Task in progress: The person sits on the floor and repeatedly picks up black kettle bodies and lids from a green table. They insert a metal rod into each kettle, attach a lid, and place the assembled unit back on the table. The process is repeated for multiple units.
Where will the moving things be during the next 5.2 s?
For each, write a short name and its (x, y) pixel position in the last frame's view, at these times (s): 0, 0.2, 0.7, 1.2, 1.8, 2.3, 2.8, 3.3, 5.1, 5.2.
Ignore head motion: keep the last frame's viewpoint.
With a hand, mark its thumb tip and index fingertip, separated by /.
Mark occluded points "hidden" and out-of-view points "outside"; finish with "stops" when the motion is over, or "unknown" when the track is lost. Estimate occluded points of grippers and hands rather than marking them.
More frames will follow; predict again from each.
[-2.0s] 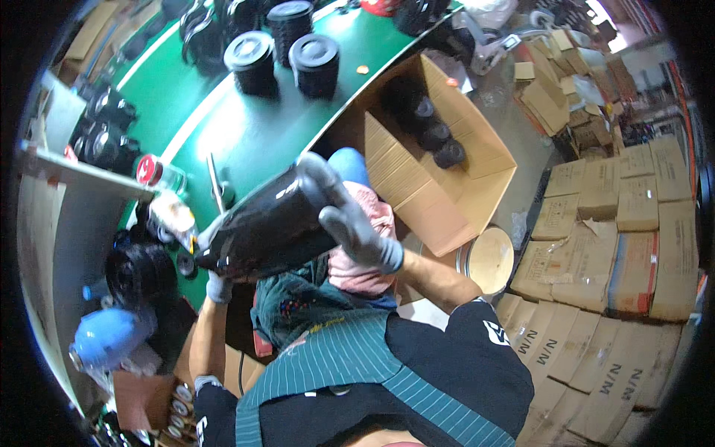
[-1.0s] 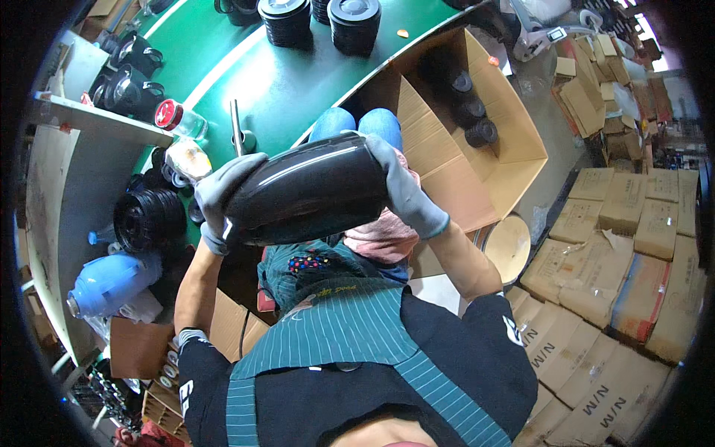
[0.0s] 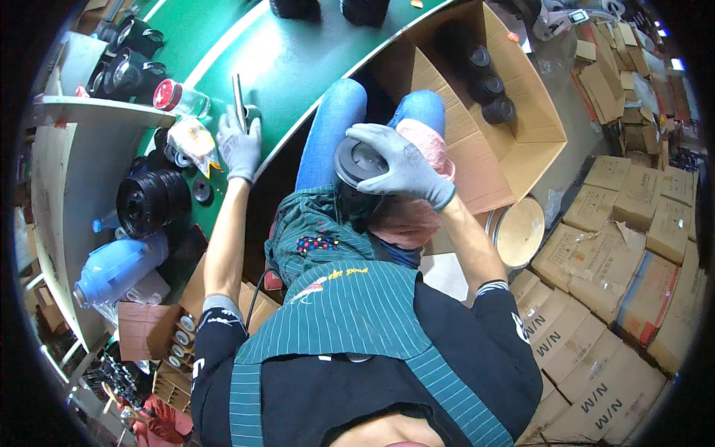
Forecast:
black kettle body: (357, 196) (357, 210) (357, 210) (357, 210) (357, 210) (357, 210) (357, 210) (357, 210) (323, 130) (310, 125)
round black lid: (363, 163) (369, 163) (397, 179) (361, 183) (355, 189) (361, 184) (364, 182) (367, 180) (377, 79) (358, 71)
metal T-handle wrench: (240, 106) (287, 88) (315, 114) (360, 161) (363, 157) (366, 196) (356, 168) (347, 145) (242, 111) (242, 111)
left hand: (251, 119)/(233, 102) (284, 114)/(277, 87) (427, 192)/(419, 118) (337, 105)/(354, 100) (453, 129)/(447, 156) (295, 80)/(302, 79) (365, 165)/(342, 166) (365, 170)/(332, 174) (289, 173)/(266, 137) (281, 162)/(261, 129)
right hand: (362, 182)/(355, 132) (426, 133)/(393, 100) (382, 98)/(363, 79) (433, 166)/(407, 177) (310, 269)/(320, 256) (418, 92)/(358, 74) (400, 75)/(339, 71) (369, 83)/(369, 99) (412, 105)/(391, 90) (389, 88)/(366, 80)

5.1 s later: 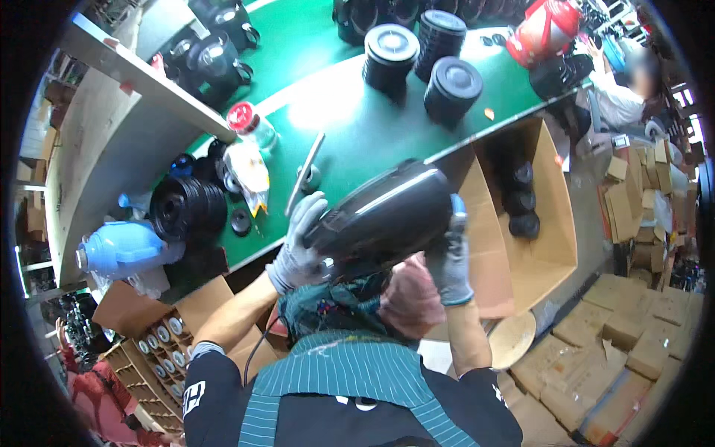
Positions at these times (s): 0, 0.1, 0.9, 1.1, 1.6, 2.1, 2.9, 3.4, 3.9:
black kettle body: (378, 221) (368, 212) (319, 4) (333, 24) stops
round black lid: (442, 196) (429, 182) hidden hidden hidden hidden hidden hidden hidden
black kettle body: (227, 21) (227, 21) (227, 21) (238, 26) (263, 28) (345, 111) (349, 215) (326, 223) (335, 204)
left hand: (337, 251)/(330, 214) (334, 241)/(326, 203) (306, 4)/outside (251, 17)/(240, 11) (252, 28)/(252, 18) (332, 139)/(334, 133) (317, 234)/(327, 217) (334, 229)/(346, 212) (337, 220)/(348, 204)
right hand: (463, 228)/(447, 204) (449, 206)/(429, 186) (375, 190)/(379, 181) (370, 201)/(376, 197) (370, 189)/(377, 189) (342, 162)/(352, 117) (388, 304)/(411, 297) (385, 224)/(398, 175) (426, 99)/(454, 55)

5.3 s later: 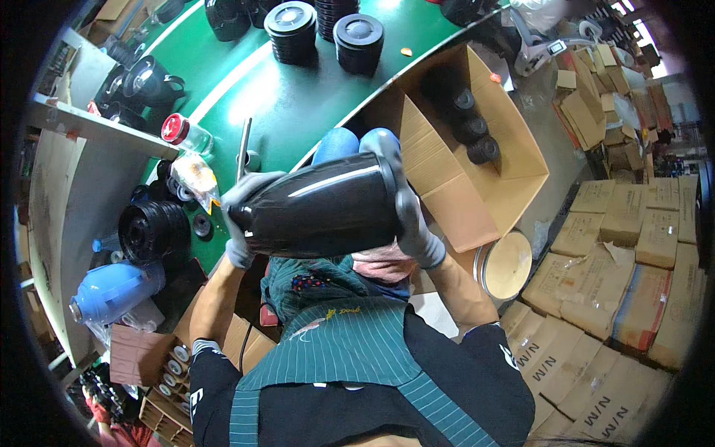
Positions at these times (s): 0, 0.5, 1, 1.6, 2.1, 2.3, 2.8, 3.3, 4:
metal T-handle wrench: (245, 153) (245, 153) (245, 153) (244, 145) (360, 196) (371, 187) (352, 206) (348, 215) (372, 210)
black kettle body: (316, 209) (320, 211) (323, 216) (352, 241) (348, 251) stops
round black lid: (390, 196) (396, 198) (395, 202) (358, 211) (366, 221) (385, 216) (348, 221) (355, 227) (354, 229)
left hand: (274, 199)/(275, 175) (265, 196)/(279, 176) (252, 195)/(281, 187) (266, 187)/(254, 165) (348, 210)/(364, 178) (387, 237)/(381, 174) (416, 259)/(400, 198) (318, 169)/(326, 155) (386, 158)/(381, 185)
right hand: (391, 201)/(374, 153) (391, 191)/(374, 151) (402, 205)/(387, 150) (368, 234)/(353, 185) (433, 160)/(389, 148) (380, 151)/(358, 143) (346, 156)/(322, 165) (404, 189)/(389, 183) (395, 277)/(409, 267)

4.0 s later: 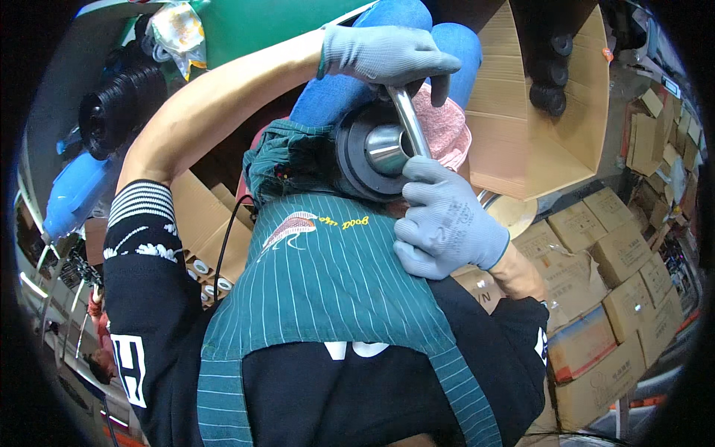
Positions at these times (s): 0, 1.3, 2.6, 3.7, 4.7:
metal T-handle wrench: (408, 129) outside (239, 4) stops
black kettle body: (341, 168) (459, 77) hidden hidden hidden
left hand: (459, 75)/(433, 98) (257, 18)/(241, 22) unknown
right hand: (403, 243)/(425, 238) (537, 147)/(509, 91) (473, 76)/(420, 50) (415, 60)/(383, 31) (329, 140)/(340, 105)

